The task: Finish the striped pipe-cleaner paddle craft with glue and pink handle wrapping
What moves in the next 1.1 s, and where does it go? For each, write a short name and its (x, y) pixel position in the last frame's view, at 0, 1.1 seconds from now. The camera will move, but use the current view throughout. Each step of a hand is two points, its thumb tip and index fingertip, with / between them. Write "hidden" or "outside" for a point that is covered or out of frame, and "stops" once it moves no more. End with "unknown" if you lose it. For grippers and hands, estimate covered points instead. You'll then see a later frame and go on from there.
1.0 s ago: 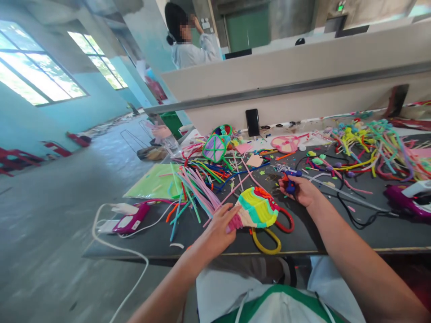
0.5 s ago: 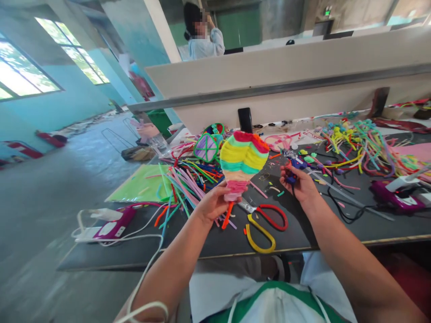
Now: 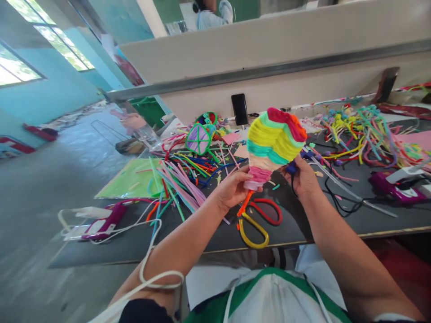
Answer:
striped pipe-cleaner paddle: (272, 148) (208, 191)
blue hot glue gun: (291, 167) (303, 187)
left hand: (253, 179)/(262, 168) (199, 224)/(206, 205)
right hand: (295, 153)/(292, 155) (301, 192)/(301, 191)

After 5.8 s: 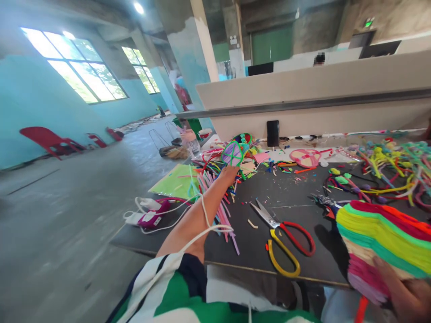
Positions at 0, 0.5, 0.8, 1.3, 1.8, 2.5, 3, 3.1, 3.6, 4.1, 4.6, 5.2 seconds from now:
striped pipe-cleaner paddle: hidden (329, 218) (303, 191) (284, 190) (281, 190) (284, 211) (284, 211) (284, 212) (284, 215) (282, 214) (278, 207) (279, 207)
long dark blue pipe cleaner: (218, 178) (211, 182) (206, 185) (212, 181) stops

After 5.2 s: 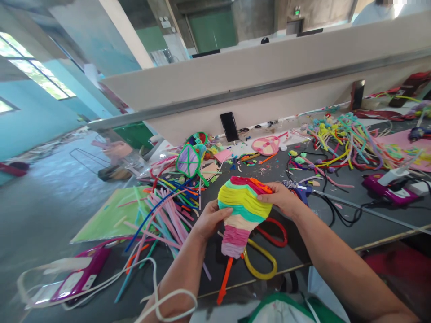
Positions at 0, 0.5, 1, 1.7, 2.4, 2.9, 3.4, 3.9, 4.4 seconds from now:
striped pipe-cleaner paddle: (242, 213) (241, 204) (245, 205) (244, 208) (244, 207) (238, 195) stops
left hand: (233, 211)/(238, 202) (231, 204)/(234, 195) (245, 214)/(248, 201) (232, 203)/(238, 196) (229, 199)/(235, 193) (224, 196)/(228, 187) (168, 203)/(164, 202) (143, 194)/(141, 196) (138, 184)/(136, 185)
right hand: (258, 199)/(252, 193) (255, 201)/(248, 191) (255, 196)/(251, 188) (256, 189)/(251, 188) (257, 187)/(250, 189) (245, 214)/(238, 209) stops

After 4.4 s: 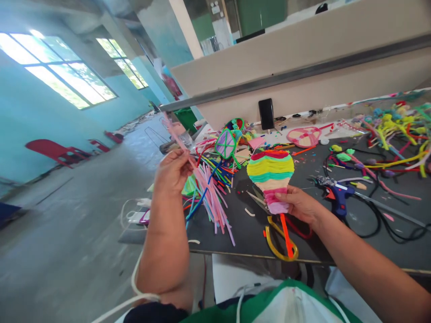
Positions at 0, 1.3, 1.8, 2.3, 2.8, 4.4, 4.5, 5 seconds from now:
striped pipe-cleaner paddle: (272, 178) (262, 188) (260, 189) (260, 191) (260, 191) (255, 209) (252, 215) (265, 198)
pink pipe cleaner: (182, 146) (263, 189) (261, 189) (260, 190) (260, 191) hidden hidden hidden
right hand: (275, 196)/(269, 191) (269, 212)/(265, 206) (269, 211)/(264, 207) (269, 213)/(265, 210) (269, 213)/(264, 210) (293, 223)/(274, 225) (294, 227)/(274, 231) (278, 215)/(259, 212)

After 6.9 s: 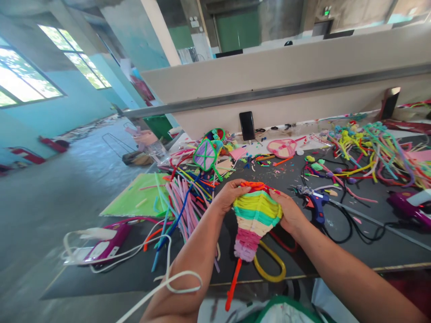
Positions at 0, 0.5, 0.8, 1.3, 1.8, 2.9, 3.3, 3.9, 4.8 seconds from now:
striped pipe-cleaner paddle: (255, 216) (249, 225) (251, 225) (255, 225) (249, 225) (250, 227) (249, 230) (248, 230) (247, 233)
left hand: (251, 189)/(249, 186) (261, 191)/(264, 192) unknown
right hand: (269, 191)/(264, 191) (274, 195)/(271, 180) (275, 199)/(271, 197) (267, 195)/(269, 200) (261, 200)/(263, 203) (261, 203)/(259, 200) (259, 208)/(257, 204) (260, 206)/(257, 203) (328, 209)/(330, 213)

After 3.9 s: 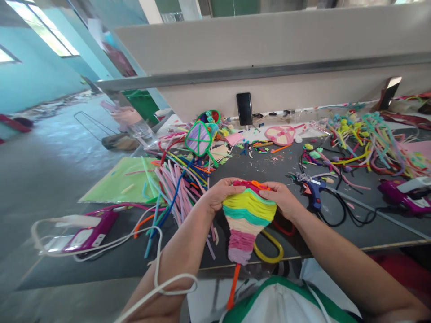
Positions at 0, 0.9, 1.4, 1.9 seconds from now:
blue hot glue gun: (314, 190) (314, 190) (321, 191) (328, 186)
right hand: (260, 192)/(256, 189) (325, 195)/(327, 199) (321, 195)/(317, 198) (322, 196)/(320, 182)

